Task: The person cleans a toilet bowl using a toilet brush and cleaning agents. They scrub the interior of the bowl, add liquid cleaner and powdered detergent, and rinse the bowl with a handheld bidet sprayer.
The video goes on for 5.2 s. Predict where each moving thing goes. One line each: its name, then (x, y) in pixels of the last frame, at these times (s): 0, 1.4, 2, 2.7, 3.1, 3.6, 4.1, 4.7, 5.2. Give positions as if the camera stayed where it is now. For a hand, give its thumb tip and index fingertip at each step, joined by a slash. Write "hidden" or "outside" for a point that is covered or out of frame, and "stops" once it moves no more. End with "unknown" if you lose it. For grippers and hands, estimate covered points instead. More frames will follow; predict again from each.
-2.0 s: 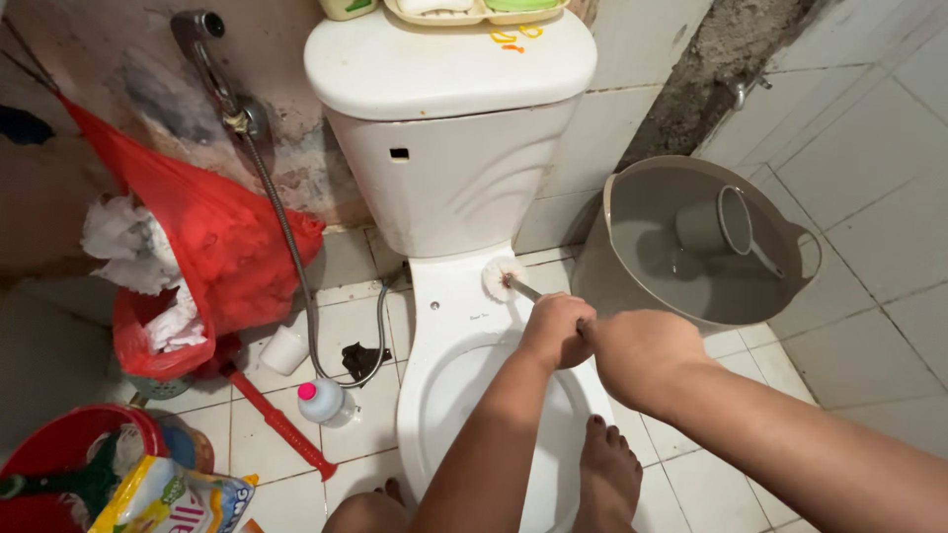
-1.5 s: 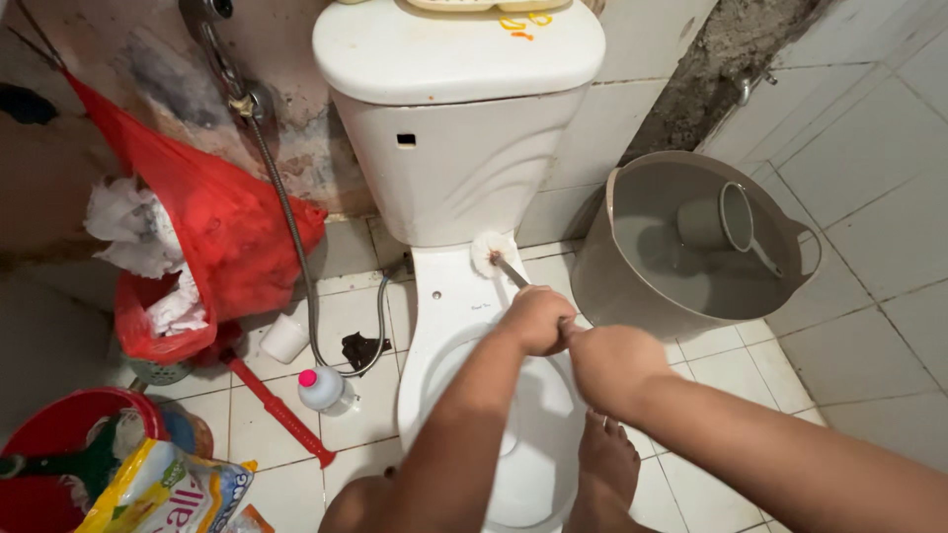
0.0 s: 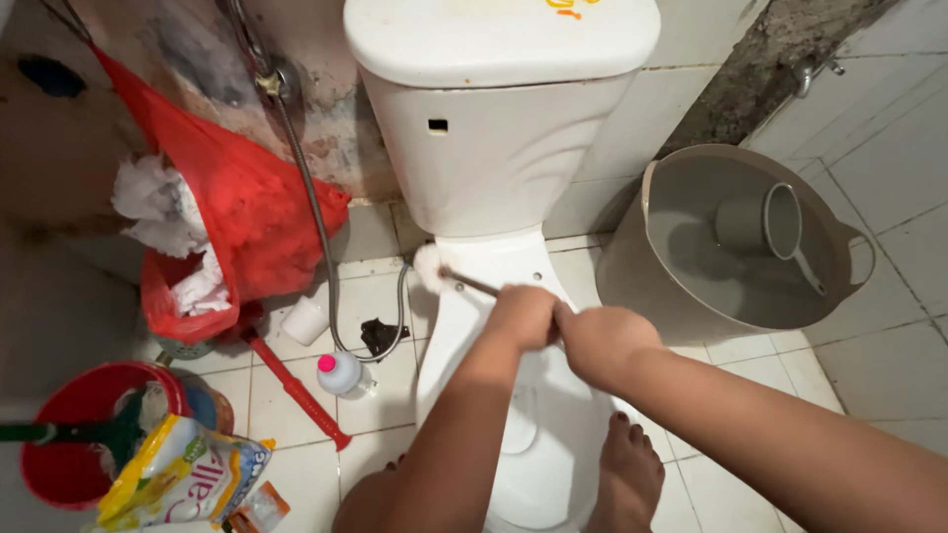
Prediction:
long-handled toilet brush with white bristles: (487, 290) (489, 373) (535, 319) (621, 339) (610, 337) (575, 351) (538, 284) (536, 319) (609, 327)
left hand: (556, 331)/(561, 333) (576, 401)/(567, 402) (614, 364)/(604, 357) (698, 427)/(697, 404) (672, 401)/(677, 392) (650, 410)/(650, 403) (597, 326)/(605, 321) (597, 364)/(597, 360) (620, 445)/(579, 366)
right hand: (586, 338)/(569, 316) (610, 415)/(589, 395) (649, 372)/(637, 356) (709, 415)/(718, 434) (701, 414)/(715, 413) (674, 418)/(679, 409) (646, 354)/(604, 317) (646, 408)/(602, 363) (663, 384)/(648, 370)

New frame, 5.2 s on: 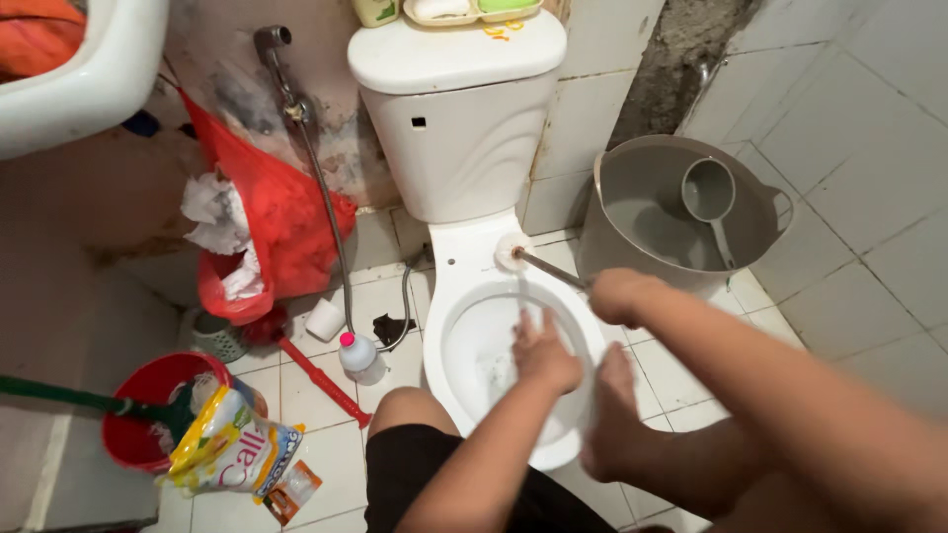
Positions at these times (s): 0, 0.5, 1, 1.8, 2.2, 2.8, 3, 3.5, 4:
long-handled toilet brush with white bristles: (558, 272) (508, 317) (536, 288) (551, 269) (533, 243) (536, 232) (528, 225) (501, 259) (492, 244)
left hand: (576, 362)/(540, 307) (516, 342)/(519, 353) (525, 324)/(522, 333) (602, 287)/(591, 300) (589, 259)/(581, 273) (581, 253)/(574, 265) (572, 250)/(567, 257) (546, 302)/(541, 304) (531, 277)/(527, 281)
right hand: (602, 308)/(594, 305) (555, 380)/(537, 345) (578, 336)/(563, 308) (617, 306)/(619, 313) (594, 268)/(591, 275) (583, 261)/(583, 268) (575, 252)/(575, 260) (558, 309)/(558, 303) (543, 291)/(545, 268)

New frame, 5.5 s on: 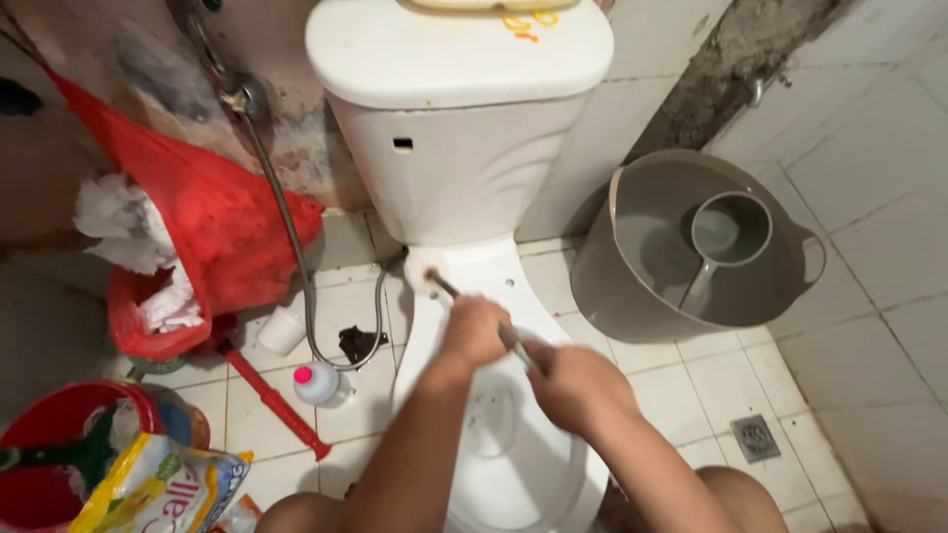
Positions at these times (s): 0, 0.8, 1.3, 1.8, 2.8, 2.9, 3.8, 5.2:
long-handled toilet brush with white bristles: (456, 296) (445, 302) (555, 317) (601, 371) (543, 289) (546, 281) (453, 312) (501, 328)
left hand: (510, 331)/(500, 336) (496, 349)/(488, 348) (573, 379)/(575, 373) (630, 439)/(629, 434) (557, 347)/(560, 344) (554, 354)/(556, 348) (480, 371)/(481, 367) (507, 334)/(509, 340)
right hand: (534, 376)/(525, 349) (510, 378)/(507, 355) (602, 416)/(600, 389) (668, 457)/(657, 435) (577, 364)/(576, 350) (573, 367)/(573, 352) (490, 408)/(487, 373) (532, 407)/(532, 387)

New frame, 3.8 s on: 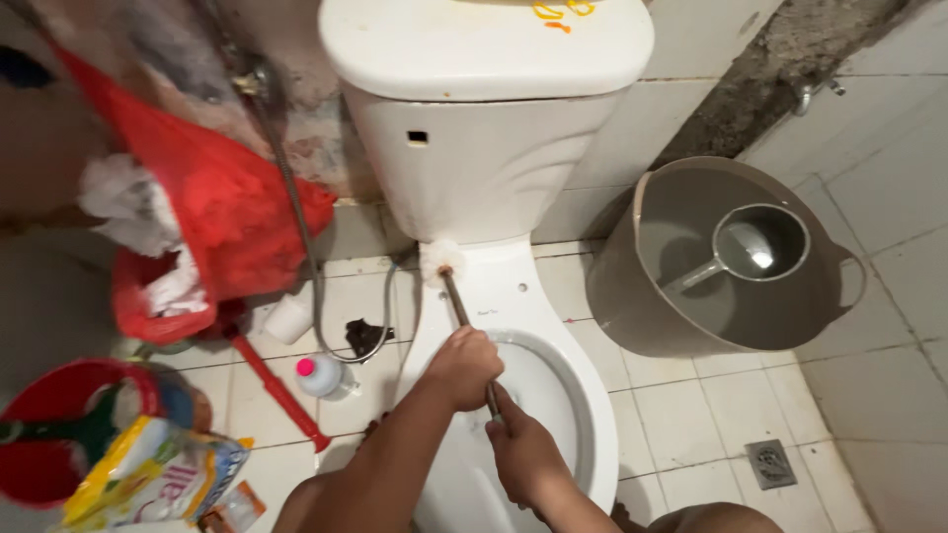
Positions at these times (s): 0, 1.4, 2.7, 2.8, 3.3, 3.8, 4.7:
long-handled toilet brush with white bristles: (464, 323) (512, 340) (430, 307) (436, 335) (439, 391) (429, 511) (462, 511)
left hand: (488, 385)/(489, 380) (518, 345)/(520, 351) (451, 331)/(461, 346) (461, 348)/(466, 360) (469, 422)/(464, 420) (461, 521)/(473, 524) (478, 500)/(496, 508)
right hand: (496, 430)/(496, 391) (540, 431)/(541, 407) (459, 383)/(451, 367) (476, 410)/(469, 389) (479, 487)/(470, 469) outside outside

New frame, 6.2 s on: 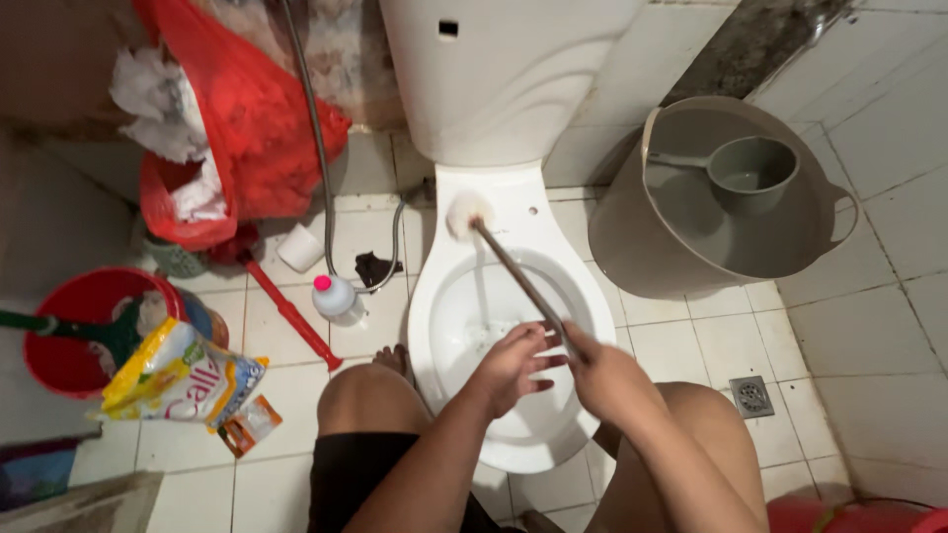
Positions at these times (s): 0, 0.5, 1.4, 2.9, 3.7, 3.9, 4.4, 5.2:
long-handled toilet brush with white bristles: (527, 287) (557, 291) (602, 303) (519, 244) (475, 244) (523, 244) (472, 247) (439, 272)
left hand: (536, 329)/(548, 330) (537, 358)/(539, 357) (527, 366)/(525, 366) (525, 264)/(508, 265) (480, 271)/(463, 270) (529, 265)/(512, 263) (489, 270)/(469, 267) (451, 280)/(441, 289)
right hand: (577, 358)/(568, 318) (612, 364)/(597, 327) (661, 385)/(633, 336) (532, 324)/(538, 350) (496, 332)/(490, 354) (548, 334)/(543, 354) (507, 328)/(500, 352) (473, 375)/(469, 393)

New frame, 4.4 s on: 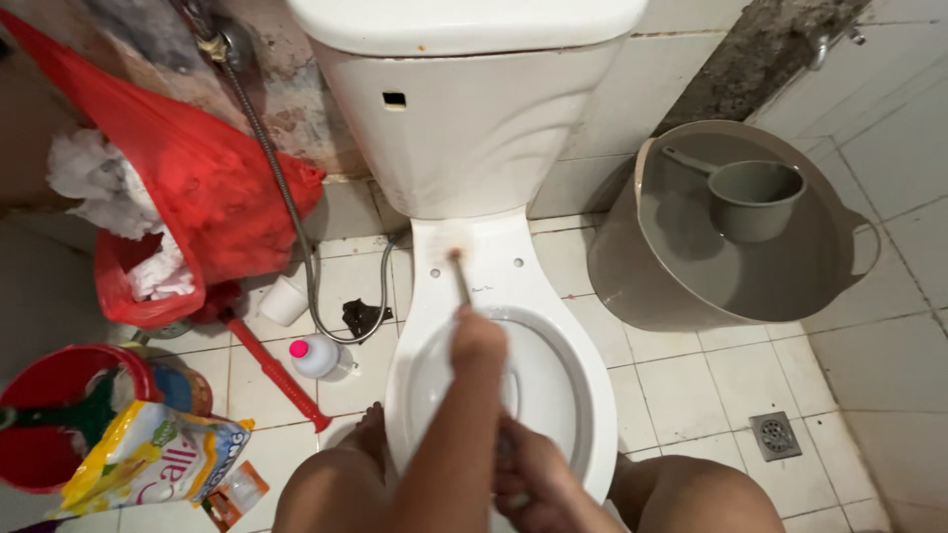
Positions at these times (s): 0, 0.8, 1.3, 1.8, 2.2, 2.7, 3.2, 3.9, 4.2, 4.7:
long-handled toilet brush with white bristles: (465, 302) (431, 325) (417, 336) (432, 323) (433, 324) (538, 410) (500, 430) (475, 430) (519, 393) (461, 448)
left hand: (487, 320)/(467, 314) (444, 335)/(435, 342) (434, 343)/(426, 355) (451, 339)/(437, 340) (451, 341)/(438, 337) (549, 419)/(554, 431) (506, 427)/(516, 441) (482, 426)/(491, 437) (531, 404)/(533, 408) (470, 448)/(478, 467)
right hand: (500, 406)/(491, 437) (471, 440)/(466, 462) (459, 444)/(461, 484) (470, 406)/(471, 438) (483, 425)/(480, 459) (559, 502)/(552, 527) (540, 532)/outside (498, 531)/outside (537, 480)/(531, 504) outside

